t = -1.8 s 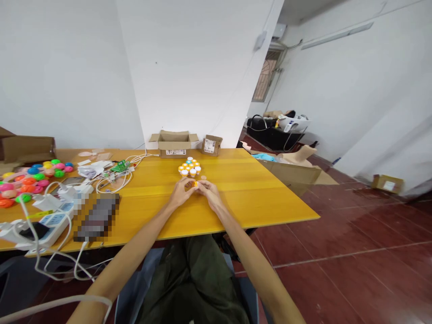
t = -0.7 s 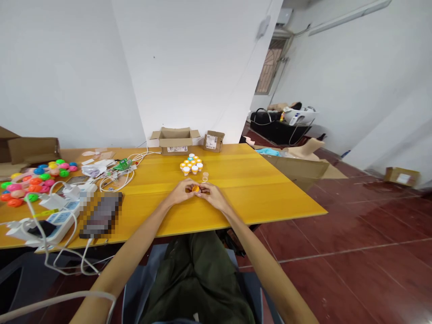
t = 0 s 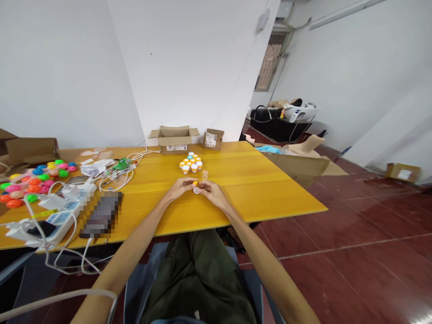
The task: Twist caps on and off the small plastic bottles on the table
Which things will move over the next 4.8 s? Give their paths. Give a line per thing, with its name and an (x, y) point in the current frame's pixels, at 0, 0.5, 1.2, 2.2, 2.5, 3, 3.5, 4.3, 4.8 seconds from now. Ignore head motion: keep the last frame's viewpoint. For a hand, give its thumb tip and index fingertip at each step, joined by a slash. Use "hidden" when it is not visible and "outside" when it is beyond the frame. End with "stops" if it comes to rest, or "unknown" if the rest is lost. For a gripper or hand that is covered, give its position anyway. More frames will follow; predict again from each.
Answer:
right hand: (195, 191)/(194, 187) (202, 179)/(198, 176) (198, 183)/(200, 185) (198, 186)/(201, 187) (197, 186)/(199, 188) (196, 189)/(199, 190) (196, 191)/(197, 193) (196, 191)/(196, 196) (200, 191)/(193, 194)

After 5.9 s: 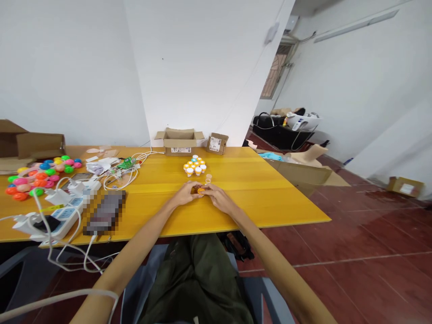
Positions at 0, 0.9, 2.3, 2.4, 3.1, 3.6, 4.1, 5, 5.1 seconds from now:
right hand: (209, 195)/(194, 195) (208, 195)/(195, 195) (201, 194)/(199, 193) (201, 194)/(199, 192) (211, 185)/(209, 185) (207, 187)/(202, 188) (203, 189)/(199, 186) (201, 190)/(196, 190) (201, 190)/(196, 190)

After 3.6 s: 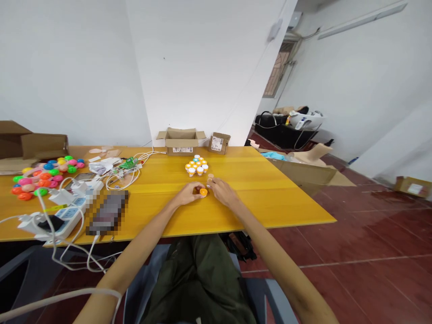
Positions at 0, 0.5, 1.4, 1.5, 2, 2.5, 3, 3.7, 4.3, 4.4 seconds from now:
right hand: (209, 187)/(204, 188) (205, 189)/(201, 186) (203, 190)/(198, 190) (203, 190)/(198, 190) (203, 194)/(200, 189) (201, 195)/(200, 192) (203, 195)/(201, 195) (202, 192)/(202, 192) stops

